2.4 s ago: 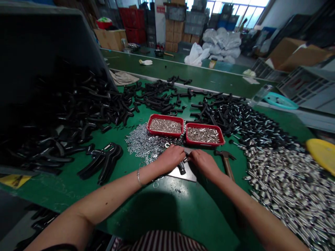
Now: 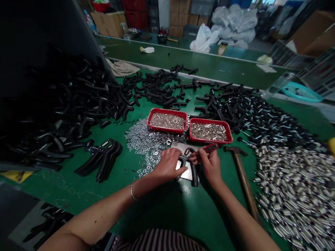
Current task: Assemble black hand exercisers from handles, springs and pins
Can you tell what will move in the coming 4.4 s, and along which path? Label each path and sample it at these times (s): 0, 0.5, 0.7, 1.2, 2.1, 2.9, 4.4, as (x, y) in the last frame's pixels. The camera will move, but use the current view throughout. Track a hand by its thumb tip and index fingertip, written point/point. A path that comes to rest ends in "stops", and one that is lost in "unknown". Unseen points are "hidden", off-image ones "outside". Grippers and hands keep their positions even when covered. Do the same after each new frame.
black hand exerciser: (188, 165) (188, 163) (185, 165) (184, 164) (185, 167) (181, 163) (184, 164)
wooden-handled claw hammer: (242, 174) (242, 174) (242, 174) (242, 174) (242, 174) (242, 174) (219, 176)
red-handled awl: (206, 150) (211, 147) (218, 156) (209, 166) stops
left hand: (186, 168)/(183, 156) (185, 166)/(182, 156) (183, 167)/(181, 157) (159, 120)/(159, 120) (184, 157)/(181, 158) (176, 140)/(179, 140) (185, 147)/(185, 148)
right hand: (201, 150)/(201, 151) (203, 151)/(202, 152) (213, 157)/(216, 160) (176, 126)/(177, 128) (184, 128)/(184, 130) (187, 161)/(185, 163) (216, 176)/(216, 185)

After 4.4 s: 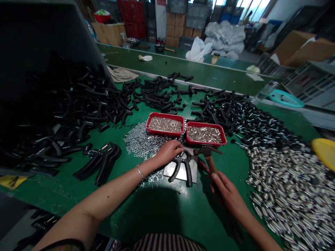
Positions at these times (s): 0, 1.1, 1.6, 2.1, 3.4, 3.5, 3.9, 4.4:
black hand exerciser: (182, 165) (185, 167) (185, 169) (109, 156) (105, 161) stops
wooden-handled claw hammer: (214, 173) (204, 161) (205, 168) (228, 183) (239, 198) stops
steel spring: hidden hidden hidden hidden (240, 153) (232, 154) (228, 158) (203, 161)
left hand: (182, 148)/(183, 150) (182, 168)/(184, 163) (181, 169)/(173, 165) (104, 159)/(104, 154) (144, 162)/(141, 163) (151, 158)/(150, 157) (196, 164)/(194, 162) (205, 160)/(201, 158)
right hand: (212, 175)/(212, 183) (204, 161)/(207, 167) (203, 172)/(203, 171) (226, 189)/(224, 182) (244, 147)/(239, 148) (240, 149)/(234, 148) (228, 149)/(233, 154) (208, 158)/(207, 162)

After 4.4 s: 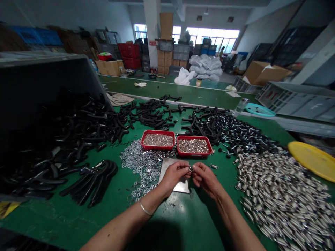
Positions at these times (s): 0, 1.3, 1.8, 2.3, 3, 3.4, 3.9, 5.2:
black plastic handle: hidden hidden (117, 130) (174, 178) (165, 173) (144, 164) (170, 171) (172, 175)
steel spring: (191, 169) (187, 168) (191, 177) (188, 172) (169, 157) (146, 151) (164, 157) (166, 158)
left hand: (191, 168)/(190, 166) (129, 140)/(133, 139) (114, 131)/(117, 124) (180, 175)/(179, 168) (170, 161)/(171, 163) (151, 153)/(152, 154) (169, 158)/(171, 159) (173, 158)/(172, 161)
right hand: (194, 166)/(195, 170) (188, 171)/(188, 165) (189, 179)/(191, 174) (189, 172)/(190, 170) (172, 156)/(168, 158) (159, 160)/(159, 163) (176, 164)/(175, 161) (217, 149)/(217, 146)

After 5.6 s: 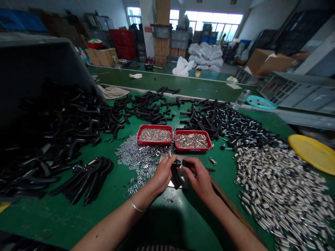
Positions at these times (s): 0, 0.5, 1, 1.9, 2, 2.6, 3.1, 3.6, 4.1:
wooden-handled claw hammer: (227, 200) (227, 200) (227, 200) (227, 200) (227, 200) (227, 200) (216, 186) (227, 183) (220, 183)
black plastic handle: (175, 174) (172, 172) (170, 168) (176, 174) (175, 175) (176, 174) (174, 167) stops
steel spring: (170, 154) (171, 154) (166, 156) (173, 160) (169, 158) (170, 158) (182, 163) stops
left hand: (177, 155)/(178, 158) (178, 157)/(177, 160) (170, 158)/(169, 162) (177, 160)/(178, 160) (173, 158)/(175, 159) (172, 158)/(174, 158) (186, 148)/(185, 148) (181, 142)/(181, 144) (177, 154)/(178, 154)
right hand: (183, 168)/(183, 162) (181, 165)/(184, 170) (173, 173)/(176, 170) (178, 167)/(177, 170) (177, 168)/(179, 170) (178, 170)/(179, 173) (212, 181)/(209, 179) (223, 182)/(225, 185) (216, 178)/(213, 178)

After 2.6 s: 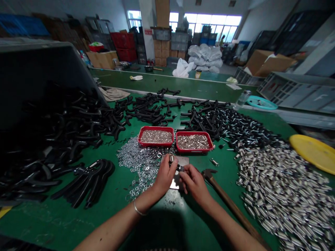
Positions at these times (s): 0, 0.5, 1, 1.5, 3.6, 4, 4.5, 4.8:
wooden-handled claw hammer: (226, 198) (219, 188) (230, 185) (222, 185) stops
black plastic handle: (177, 176) (176, 168) (176, 168) (176, 169) (184, 179) (184, 175) (181, 184) (182, 187)
black hooked handle: hidden hidden hidden hidden (158, 119) (155, 113) (164, 176) (169, 180)
steel spring: (171, 160) (183, 165) (183, 165) (183, 165) (199, 168) (194, 163) (184, 160) (184, 163)
left hand: (174, 160)/(175, 160) (188, 150)/(186, 149) (182, 143)/(183, 145) (179, 156)/(180, 156) (160, 120)/(159, 119) (160, 116)/(155, 110) (169, 162)/(170, 167) (179, 160)/(181, 167)
right hand: (180, 172)/(181, 175) (214, 183)/(211, 181) (225, 184)/(227, 187) (218, 180)/(215, 180) (197, 164)/(191, 168) (199, 160)/(190, 164) (184, 165)/(181, 167) (185, 167)/(184, 170)

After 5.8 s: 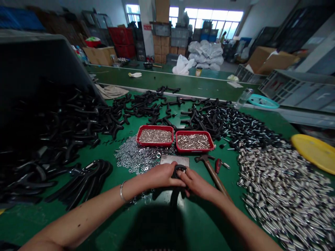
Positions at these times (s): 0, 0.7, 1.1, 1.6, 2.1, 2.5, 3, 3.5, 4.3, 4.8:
wooden-handled claw hammer: (217, 181) (217, 181) (217, 181) (217, 181) (217, 181) (217, 181) (217, 181) (217, 181) (218, 176) (210, 177)
black plastic handle: (176, 191) (171, 181) (171, 181) (170, 181) (172, 181) (178, 177) (178, 178) (179, 180) (170, 181) (171, 182)
black hooked handle: (177, 172) (168, 168) (168, 168) (172, 165) (175, 165) (173, 165) (165, 170) (155, 175) hidden hidden
left hand: (184, 187)/(179, 172) (184, 141)/(183, 142) (186, 140)/(185, 139) (173, 167)/(172, 168) (175, 169)/(173, 172) (176, 180)/(176, 171) (183, 184)/(186, 180) (181, 170)/(184, 169) (183, 165)/(181, 166) (185, 174)/(187, 166)
right hand: (177, 173)/(177, 177) (189, 140)/(189, 141) (188, 139)/(187, 140) (187, 164)/(185, 163) (186, 164)/(185, 165) (181, 166)/(179, 167) (190, 181)/(189, 181) (198, 176)/(196, 164) (217, 180)/(215, 168) (210, 182)/(207, 168)

